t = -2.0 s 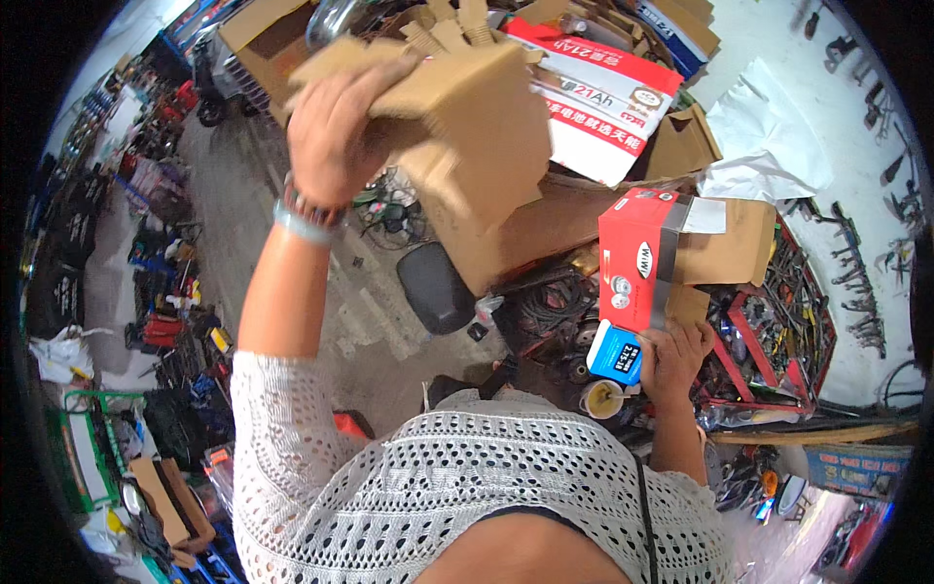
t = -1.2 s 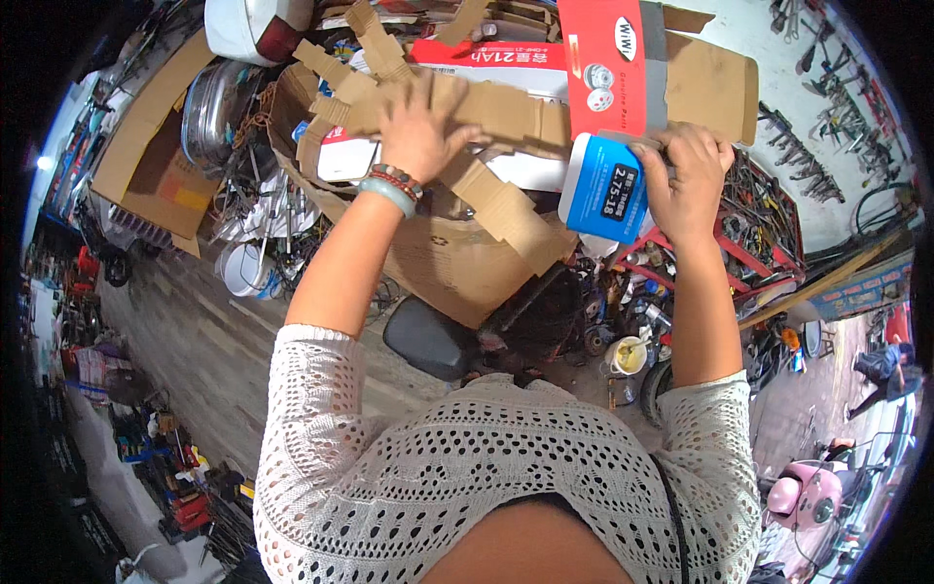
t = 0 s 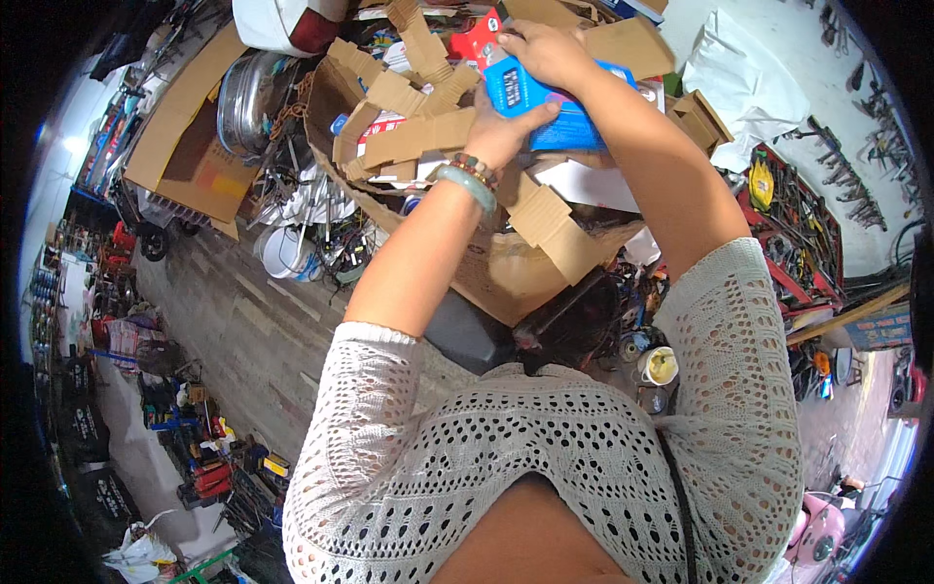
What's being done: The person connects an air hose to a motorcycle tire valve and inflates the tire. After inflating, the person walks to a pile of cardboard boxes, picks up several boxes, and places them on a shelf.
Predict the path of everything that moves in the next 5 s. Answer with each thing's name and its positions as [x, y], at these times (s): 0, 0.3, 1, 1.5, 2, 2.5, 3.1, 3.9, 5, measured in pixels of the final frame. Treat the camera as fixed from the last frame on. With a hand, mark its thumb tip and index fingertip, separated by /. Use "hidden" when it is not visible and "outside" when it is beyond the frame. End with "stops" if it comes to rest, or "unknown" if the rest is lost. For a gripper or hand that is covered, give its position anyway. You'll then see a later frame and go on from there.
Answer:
red WiWi cardboard box: [489, 41] [541, 55] stops
blue inner tube box: [547, 99] [546, 86] [613, 119] [612, 220] [599, 273] [589, 250] [621, 248] [592, 289] [532, 222]
left hand: [547, 106]/[509, 81] [495, 114]/[494, 103] [529, 207]/[518, 153] [600, 277]/[614, 257] [535, 234]/[550, 162] [514, 233]/[527, 207] [601, 325]/[575, 187] [557, 331]/[551, 225] [538, 181]/[523, 169]
right hand: [503, 43]/[515, 34] [597, 92]/[604, 86] [597, 142]/[620, 104] [604, 242]/[655, 173] [591, 277]/[617, 205] [613, 290]/[632, 203] [627, 277]/[626, 237] [593, 330]/[595, 302] [525, 218]/[542, 216]

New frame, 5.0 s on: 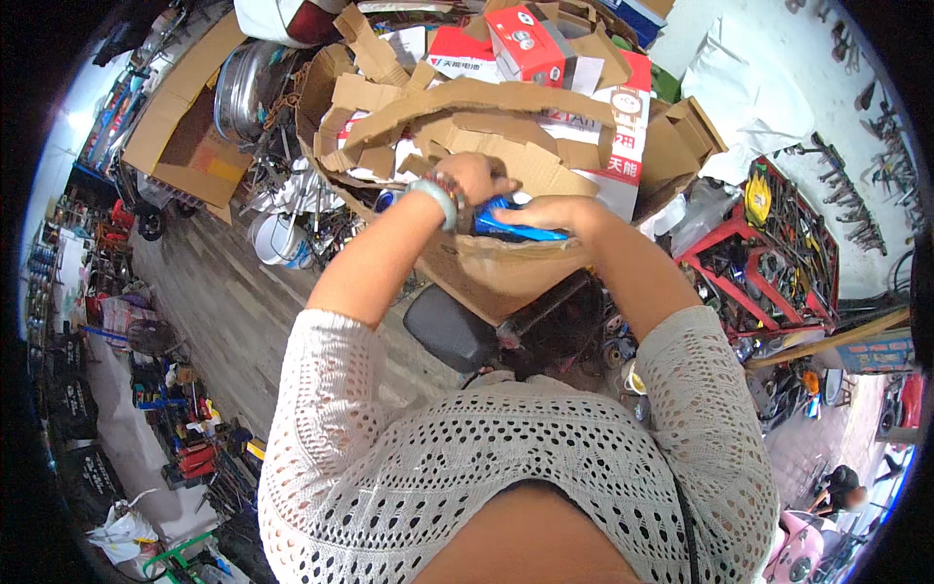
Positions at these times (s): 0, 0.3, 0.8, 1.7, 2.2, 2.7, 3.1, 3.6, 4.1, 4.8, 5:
red WiWi cardboard box: [531, 48] [531, 48] [535, 46] [699, 189] [745, 261] [735, 344] [711, 354] [678, 296] [662, 320] [630, 321] [640, 324]
blue inner tube box: [514, 223] [529, 220] [524, 222] [476, 197] stops
left hand: [523, 181]/[511, 168] [525, 214]/[531, 182] [540, 250]/[529, 209] [631, 149]/[634, 118] [710, 250]/[717, 177] [728, 254]/[809, 250] [727, 265]/[752, 256] [660, 215]/[669, 205] [692, 219]/[697, 159] [653, 285]/[622, 214] [637, 246]/[596, 176]
right hand: [508, 218]/[529, 217] [530, 212]/[526, 200] [556, 59]/[576, 41] [722, 265]/[739, 233] [702, 328]/[790, 303] [703, 372]/[775, 335] [716, 403]/[733, 342] [759, 308]/[758, 283] [782, 285]/[763, 260] [751, 311]/[739, 274] [695, 364]/[722, 309]

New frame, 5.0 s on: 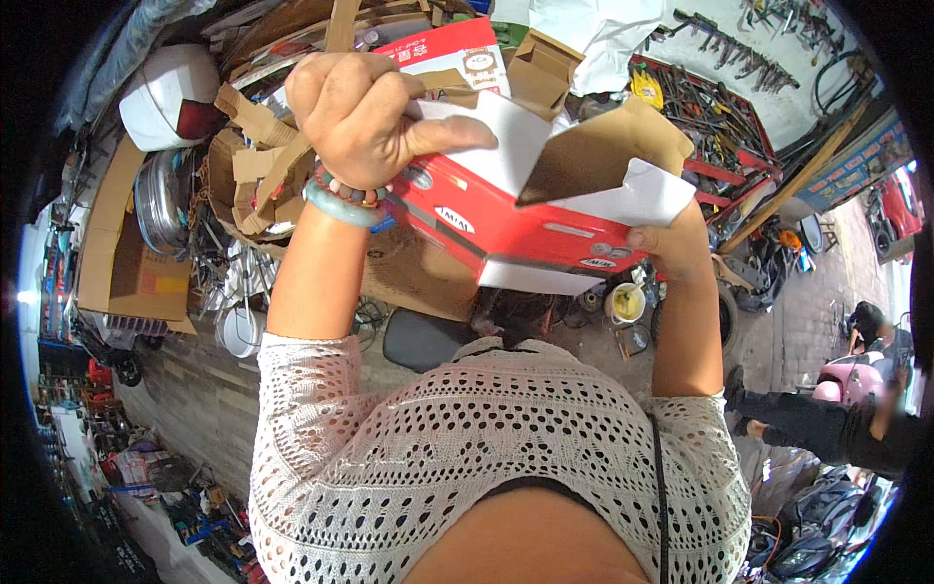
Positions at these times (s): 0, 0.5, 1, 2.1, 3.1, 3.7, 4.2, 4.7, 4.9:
red WiWi cardboard box: [533, 204] [531, 234] [507, 68] [446, 172] hidden hidden hidden hidden hidden
blue inner tube box: [392, 203] [392, 203] [429, 195] [397, 151] hidden hidden hidden hidden hidden
left hand: [486, 136]/[417, 98] [463, 251]/[461, 214] [402, 212]/[397, 202] [384, 155]/[376, 146] [623, 436]/[637, 455] [743, 507]/[748, 511] [759, 512]/[763, 518] [823, 425]/[830, 429] [830, 402]/[836, 407]
right hand: [625, 231]/[626, 174] [646, 251]/[652, 200] [635, 107]/[642, 74] [485, 165]/[486, 148] [596, 450]/[609, 445] [729, 520]/[732, 511] [748, 514]/[753, 512] [817, 435]/[820, 430] [825, 413]/[826, 409]

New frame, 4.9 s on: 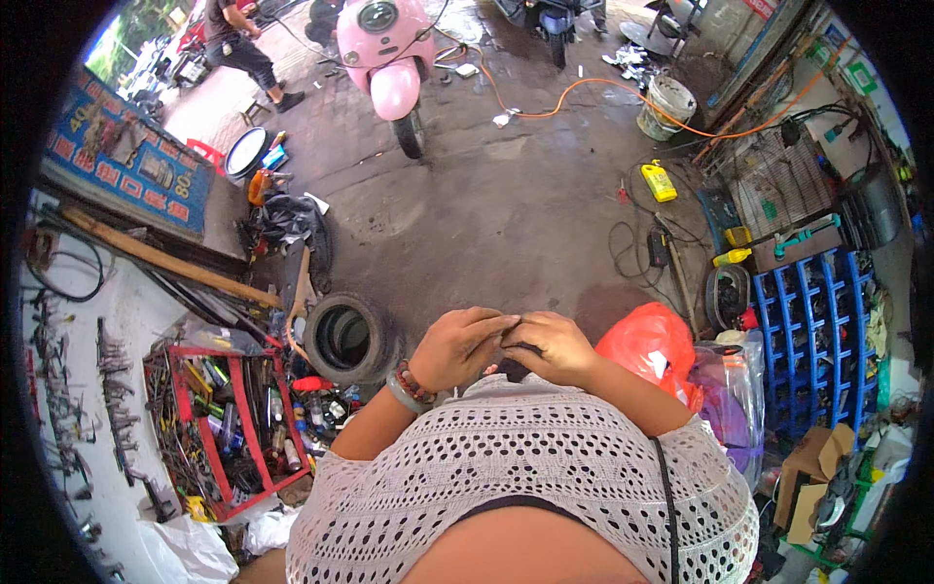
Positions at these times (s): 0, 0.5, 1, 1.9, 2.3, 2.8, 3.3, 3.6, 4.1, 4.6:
left hand: [491, 342]/[515, 316] [538, 113]/[558, 96] [544, 21]/[556, 9] outside outside outside outside outside [466, 50]/[462, 56] [461, 70]/[446, 71]
right hand: [510, 354]/[507, 341] [551, 131]/[550, 122] [552, 22]/[552, 18] outside outside outside outside outside [466, 7]/[465, 9] [458, 48]/[454, 46]

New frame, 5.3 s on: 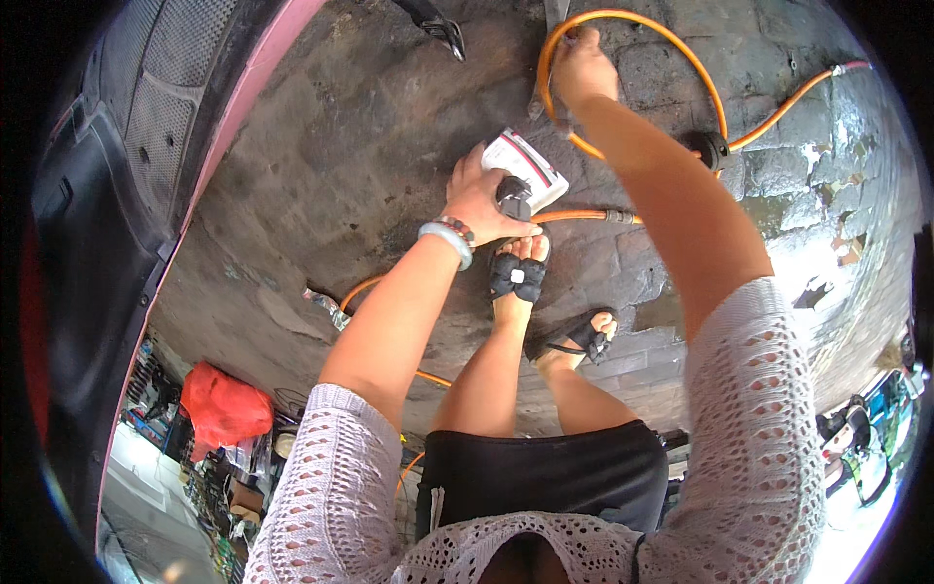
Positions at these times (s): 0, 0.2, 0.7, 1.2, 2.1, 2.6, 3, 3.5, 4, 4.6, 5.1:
small white box with red stripe: [525, 169] [534, 170] [539, 196] outside outside [207, 561] [131, 501] [70, 427] [44, 375] [42, 337] [38, 311]
curved metal brake shoes: [512, 197] [526, 188] [539, 233] outside outside outside [142, 529] [78, 445] [49, 390] [42, 354] hidden
pair of steel tire levers: [556, 36] [558, 35] [652, 63] [714, 496] outside [169, 531] [101, 469] [50, 389] hidden hidden hidden
left hand: [527, 229]/[504, 172] [542, 223]/[515, 167] [560, 268]/[528, 205] outside outside outside/[210, 570] [143, 533]/[136, 512] [75, 444]/[74, 428] [48, 391]/[49, 377] [42, 353]/[48, 344] unknown
right hand: [559, 45]/[584, 48] [536, 49]/[577, 51] [670, 115]/[676, 112] [653, 542]/[661, 518] outside [208, 567]/[194, 545] [128, 503]/[119, 475] [55, 403]/[58, 394] unknown

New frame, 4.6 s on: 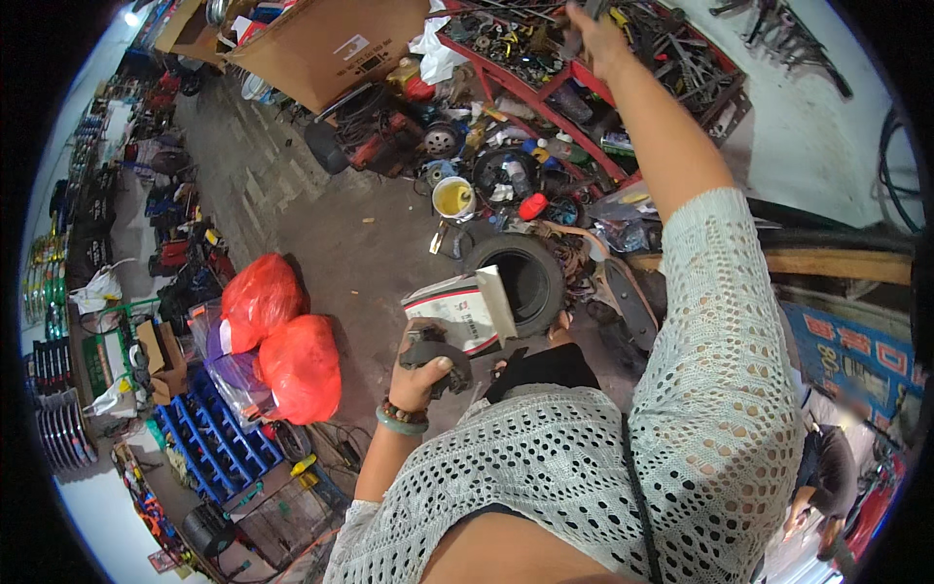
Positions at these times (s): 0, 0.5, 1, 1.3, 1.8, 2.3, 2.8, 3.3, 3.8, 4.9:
small white box with red stripe: [461, 314] [525, 275] [580, 406] [594, 469] [658, 490] [662, 502] [683, 478] [674, 567] outside [789, 534]
curved metal brake shoes: [435, 356] [495, 294] [531, 346] [582, 360] [698, 337] hidden hidden hidden hidden hidden
left hand: [442, 364]/[435, 329] [516, 303]/[510, 272] [554, 361]/[555, 332] [595, 384]/[600, 342] [682, 350]/[711, 321] [686, 457]/[685, 447] [693, 475]/[693, 468] [681, 559]/[691, 563] outside [794, 525]/[799, 520]
right hand: [561, 13]/[561, 28] [551, 266]/[547, 239] [590, 425]/[605, 421] [598, 487]/[600, 485] [654, 513]/[652, 504] [654, 523]/[646, 518] [648, 523]/[645, 520] [661, 567]/[663, 573] outside [785, 544]/[785, 540]

